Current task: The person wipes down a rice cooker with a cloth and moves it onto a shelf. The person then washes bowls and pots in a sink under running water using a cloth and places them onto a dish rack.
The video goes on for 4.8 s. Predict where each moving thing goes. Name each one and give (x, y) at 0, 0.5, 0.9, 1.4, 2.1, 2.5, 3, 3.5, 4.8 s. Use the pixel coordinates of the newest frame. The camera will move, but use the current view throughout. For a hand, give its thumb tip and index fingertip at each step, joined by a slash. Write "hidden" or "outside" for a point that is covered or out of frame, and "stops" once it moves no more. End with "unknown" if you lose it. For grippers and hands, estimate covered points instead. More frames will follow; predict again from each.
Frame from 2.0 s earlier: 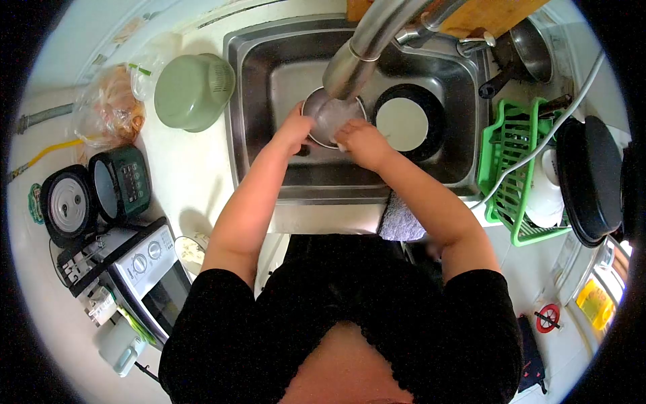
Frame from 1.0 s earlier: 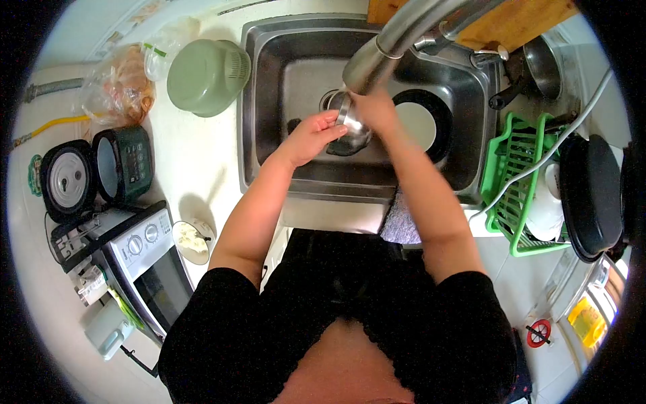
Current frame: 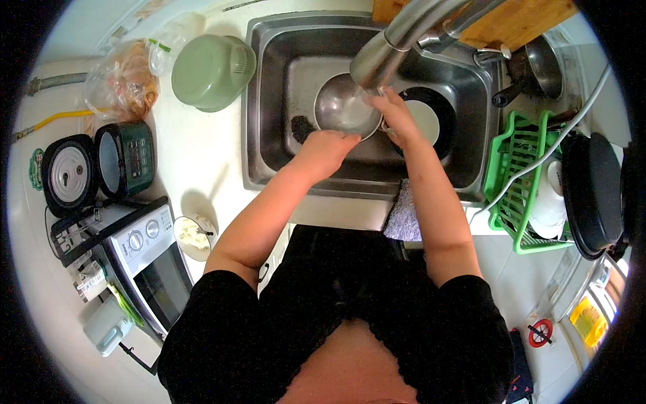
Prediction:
stainless steel bowl: (347, 107) (341, 111) (342, 115) (349, 125) (345, 106) (350, 88) (361, 108) (355, 115) (358, 86)
white dishcloth: (385, 124) (380, 138) (370, 102) (349, 94) (377, 102) (372, 105) (370, 102) (352, 96) hidden
left hand: (352, 149)/(356, 137) (324, 119)/(317, 99) (319, 121)/(314, 104) (323, 126)/(326, 99) (324, 100)/(318, 92) (332, 88)/(333, 87) (356, 121)/(346, 101) (338, 106)/(338, 102) (358, 96)/(364, 89)
right hand: (383, 85)/(373, 85) (365, 112)/(373, 112) (377, 110)/(370, 81) (350, 101)/(356, 93) (371, 110)/(376, 107) (369, 100)/(369, 101) (370, 98)/(383, 86) (342, 118)/(347, 107) (383, 92)/(362, 94)

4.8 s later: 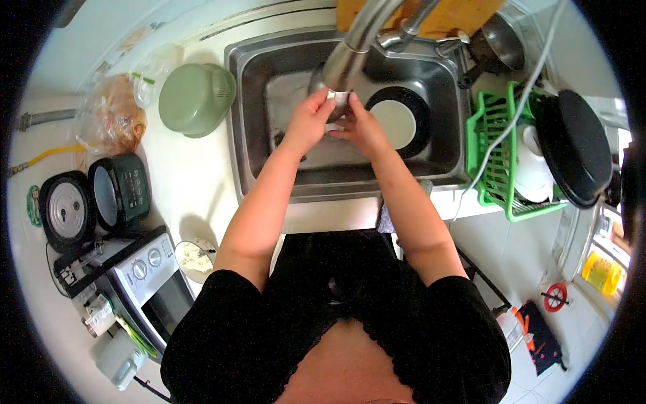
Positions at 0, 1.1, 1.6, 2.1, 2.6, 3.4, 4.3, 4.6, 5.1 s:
stainless steel bowl: (331, 93) (560, 226) (572, 195) hidden hidden hidden hidden hidden hidden
white ceramic bowl with pink pattern: (393, 124) (393, 124) (393, 124) (391, 125) (391, 121) (291, 119) (330, 112) (312, 93) (321, 105)
white dishcloth: hidden hidden (331, 117) (331, 117) (331, 117) (332, 118) (334, 124) (335, 126) (348, 139)
left hand: (332, 102)/(336, 95) (455, 183)/(463, 169) (381, 182)/(382, 178) (392, 145)/(387, 137) (393, 148)/(394, 145) (257, 119)/(275, 117) (304, 107)/(318, 108) (318, 97)/(323, 91) (325, 142)/(327, 135)
right hand: (354, 94)/(336, 101) (553, 252)/(575, 222) (586, 208)/(579, 207) (575, 209)/(575, 205) (437, 181)/(440, 172) (330, 126)/(328, 124) (347, 83)/(339, 86) (333, 111)/(324, 109) (350, 104)/(340, 104)

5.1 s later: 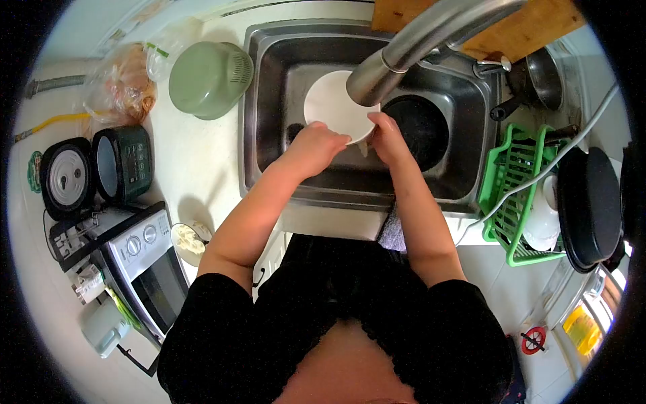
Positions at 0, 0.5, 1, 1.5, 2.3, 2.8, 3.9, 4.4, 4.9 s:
white ceramic bowl with pink pattern: (341, 107) (333, 121) (338, 120) (340, 121) (328, 128) (325, 125) (554, 297) (571, 286) hidden
small straight-sided steel pot: hidden hidden hidden hidden hidden hidden (339, 121) (319, 133) (339, 148)
white dishcloth: (364, 145) (353, 126) (342, 109) (337, 101) (354, 101) (367, 106) (340, 105) (317, 103) (331, 104)
left hand: (340, 150)/(343, 142) (309, 120)/(311, 113) (318, 107)/(317, 106) (317, 103)/(319, 104) (306, 116)/(301, 113) (298, 125)/(297, 105) (328, 137)/(325, 131) (302, 140)/(305, 137) (321, 155)/(325, 152)
right hand: (373, 113)/(362, 109) (361, 124)/(362, 124) (350, 127)/(349, 118) (342, 108)/(347, 96) (357, 112)/(361, 109) (351, 129)/(346, 121) (508, 336)/(545, 341) (556, 293)/(578, 290) (566, 233)/(576, 223)

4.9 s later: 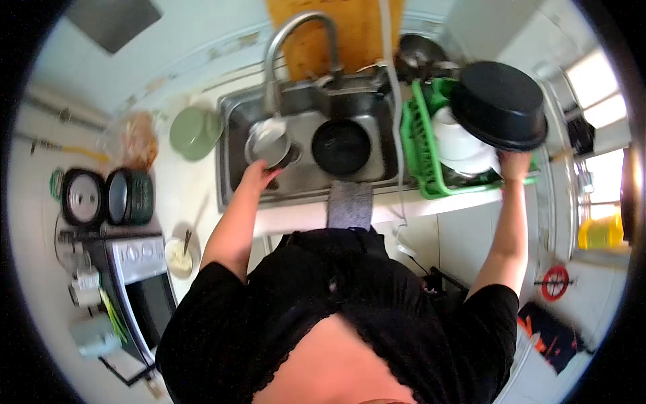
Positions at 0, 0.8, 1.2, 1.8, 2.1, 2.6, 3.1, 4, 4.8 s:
small straight-sided steel pot: (268, 144) (280, 148) (282, 145) (284, 143) (280, 143) (274, 127) (272, 122) (281, 117) (288, 132)
white dishcloth: (268, 130) (290, 136) (295, 141) (288, 150) (273, 156) (297, 143) (319, 131) (321, 123) hidden
left hand: (267, 164)/(271, 164) (270, 157)/(271, 160) (271, 152)/(263, 148) (266, 143)/(266, 141) (264, 131)/(269, 136) (260, 122)/(282, 127) (255, 119)/(266, 118) (278, 117)/(278, 122) (273, 168)/(275, 155)
right hand: (504, 150)/(506, 134) (290, 140)/(289, 134) (281, 151)/(286, 147) (284, 155)/(288, 154) (263, 158)/(264, 155) (271, 130)/(271, 124) (295, 117)/(298, 121) (305, 113)/(300, 116) (294, 153)/(305, 126)

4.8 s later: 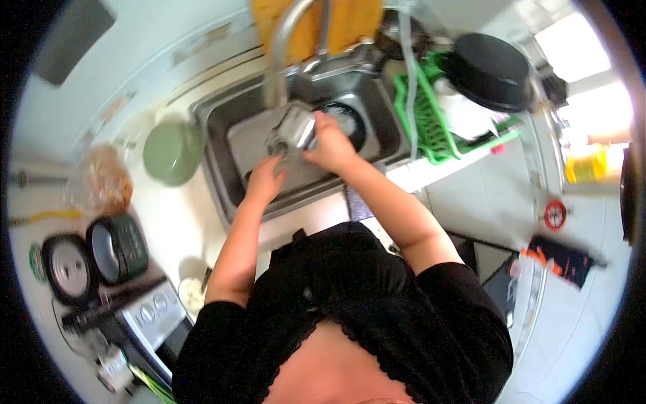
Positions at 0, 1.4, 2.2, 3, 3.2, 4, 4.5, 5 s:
copper-colored rice cooker pot with black interior: (339, 125) (334, 134) (266, 123) (301, 130) (289, 138) stops
white dishcloth: hidden (343, 139) (313, 154) (273, 142) (304, 163) (285, 161) (284, 161) (304, 159)
left hand: (284, 171)/(281, 156) (326, 153)/(325, 154) (252, 141)/(238, 121) (285, 158)/(284, 155) (271, 160)/(270, 158) (278, 161)/(281, 158) (274, 154)/(278, 153) (266, 143)/(265, 135)
right hand: (308, 149)/(315, 118) (427, 155)/(430, 145) (307, 148)/(306, 141) (275, 139)/(274, 135) (305, 149)/(301, 147) (292, 165)/(285, 165) (288, 162)/(286, 159) (302, 153)/(304, 154)

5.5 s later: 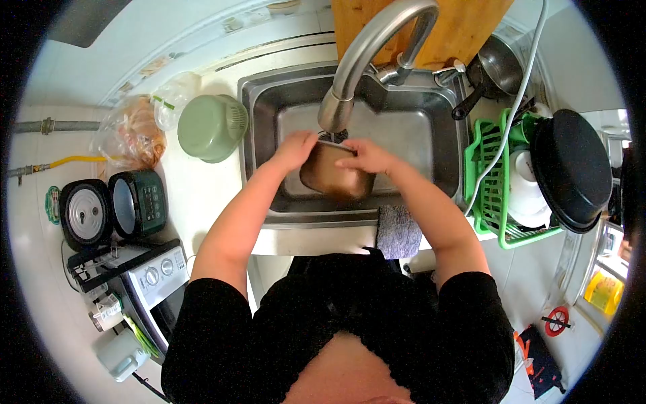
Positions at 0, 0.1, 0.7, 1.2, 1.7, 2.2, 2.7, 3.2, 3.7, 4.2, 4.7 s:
copper-colored rice cooker pot with black interior: (338, 170) (336, 166) (343, 148) (340, 132) (331, 155) (289, 168) (285, 180) (287, 185) (319, 182) (456, 238) (595, 258)
white dishcloth: (350, 145) (349, 138) (370, 140) (382, 141) (361, 57) (392, 114) (406, 112) (413, 10) (389, 26) stops
left hand: (318, 142)/(313, 144) (327, 144)/(315, 147) (320, 127)/(318, 138) (311, 119)/(315, 126) (309, 147)/(314, 157) (255, 167)/(268, 164) (249, 171)/(263, 168) (254, 174)/(265, 169) (276, 183)/(294, 177) (388, 224)/(402, 189) (565, 244)/(601, 233)
right hand: (339, 169)/(337, 161) (340, 157)/(341, 148) (361, 113)/(355, 116) (374, 141)/(373, 141) (359, 60)/(359, 61) (386, 97)/(386, 104) (416, 107)/(408, 104) outside (373, 192)/(390, 178) (525, 258)/(512, 239) (583, 286)/(585, 277)

